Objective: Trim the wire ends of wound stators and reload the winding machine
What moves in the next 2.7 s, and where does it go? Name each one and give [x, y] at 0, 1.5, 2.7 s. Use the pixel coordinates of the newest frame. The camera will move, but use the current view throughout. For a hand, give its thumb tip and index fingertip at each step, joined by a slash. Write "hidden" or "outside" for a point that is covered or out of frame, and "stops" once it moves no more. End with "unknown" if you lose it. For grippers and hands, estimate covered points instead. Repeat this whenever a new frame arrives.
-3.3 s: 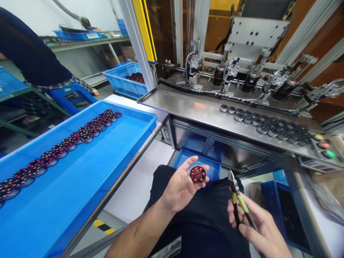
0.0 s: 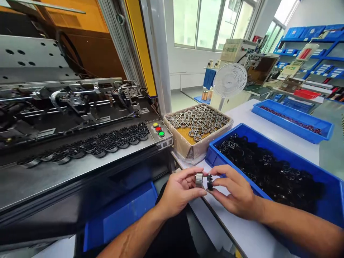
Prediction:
silver stator core: [199, 180] [204, 194] [190, 185]
black plastic end cap: [210, 182] [209, 196] [185, 185]
left hand: [209, 194]/[205, 170] [215, 210]/[212, 184] [197, 194]/[197, 174]
right hand: [212, 185]/[210, 185] [209, 207]/[205, 192] [238, 149]/[237, 147]

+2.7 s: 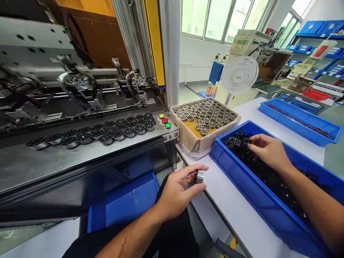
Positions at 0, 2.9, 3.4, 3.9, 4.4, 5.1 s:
silver stator core: hidden hidden hidden hidden [204, 175] [213, 184]
left hand: [207, 187]/[207, 167] [114, 121]/[109, 108] unknown
right hand: [247, 146]/[246, 144] [240, 158]/[240, 159] [239, 154]/[241, 150] unknown

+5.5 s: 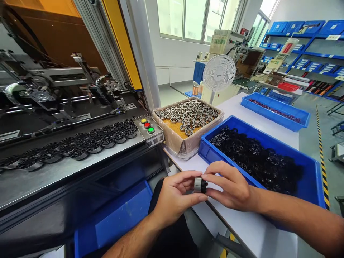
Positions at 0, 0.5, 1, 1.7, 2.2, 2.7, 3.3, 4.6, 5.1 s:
silver stator core: [197, 184] [196, 185] [198, 187] [201, 183] [193, 180] [186, 178] [196, 186] [200, 188] [100, 165]
black plastic end cap: [204, 186] [203, 187] [204, 189] [204, 182] [189, 181] [181, 179] [191, 186] [195, 188] hidden
left hand: [208, 201]/[202, 175] [208, 203]/[203, 175] [209, 204]/[204, 175] [203, 185]/[207, 172] [203, 186]/[201, 169] [192, 187]/[192, 167] [207, 203]/[202, 175] [210, 206]/[207, 175] [102, 171]/[102, 161]
right hand: [207, 191]/[202, 179] [206, 192]/[201, 180] [209, 198]/[203, 182] [206, 170]/[204, 158] [221, 146]/[219, 147] [218, 147]/[217, 140] [207, 190]/[201, 181] [206, 194]/[202, 182] unknown

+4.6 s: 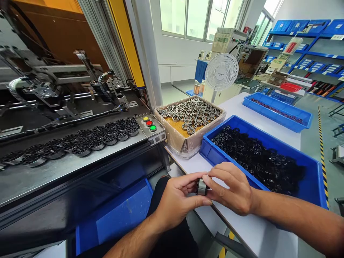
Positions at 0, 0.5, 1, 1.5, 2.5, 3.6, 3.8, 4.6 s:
silver stator core: [202, 187] [101, 162] outside hidden hidden hidden hidden hidden
silver stator core: hidden hidden hidden hidden [203, 169] [200, 179] [199, 179] [196, 170]
black plastic end cap: hidden hidden hidden hidden [209, 172] [205, 181] [205, 181] [196, 174]
left hand: [212, 205]/[209, 174] [103, 169]/[103, 158] outside/[15, 168] [124, 129]/[123, 118] [211, 186]/[208, 162] [211, 203]/[207, 169] [212, 201]/[207, 170] [201, 174]/[200, 163]

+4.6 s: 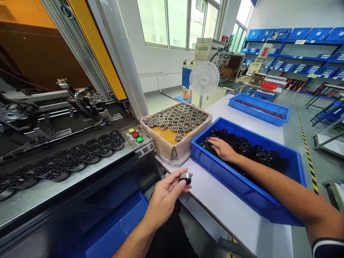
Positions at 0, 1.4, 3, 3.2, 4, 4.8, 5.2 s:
silver stator core: [185, 177] [188, 188] [17, 202] [29, 191] hidden hidden hidden
silver stator core: [179, 138] [179, 138] [179, 138] [179, 138] hidden [184, 178] [189, 185]
black plastic end cap: [185, 181] [183, 189] hidden hidden hidden hidden hidden
black plastic end cap: hidden hidden hidden hidden hidden [195, 180] [195, 187]
left hand: [189, 180]/[189, 169] [199, 201]/[193, 177] [22, 203]/[25, 192] [36, 194]/[41, 184] [174, 141]/[178, 139] [191, 190]/[188, 169] [200, 201]/[195, 174]
right hand: [212, 143]/[207, 141] [197, 191]/[194, 192] unknown

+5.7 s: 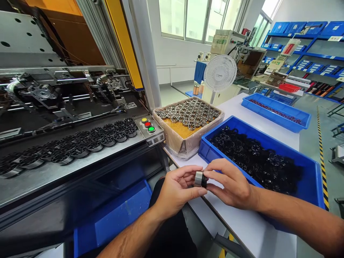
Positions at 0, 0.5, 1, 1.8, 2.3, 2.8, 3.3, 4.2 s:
silver stator core: [198, 178] [198, 181] [199, 179] [187, 175] [199, 185] [196, 187] [196, 186] [198, 189]
black plastic end cap: [204, 181] [204, 182] [203, 182] [180, 179] [194, 185] [191, 188] [191, 187] [193, 189]
left hand: [209, 195]/[204, 170] [208, 198]/[204, 171] [206, 188]/[208, 170] [194, 187]/[192, 165] [207, 200]/[204, 174] [206, 201]/[202, 175] [207, 204]/[203, 175] [210, 207]/[208, 178]
right hand: [208, 185]/[203, 174] [207, 189]/[203, 177] [202, 185]/[200, 159] [227, 138]/[228, 140] [206, 188]/[205, 192] [206, 190]/[200, 182] [207, 193]/[200, 181] [206, 197]/[200, 187]

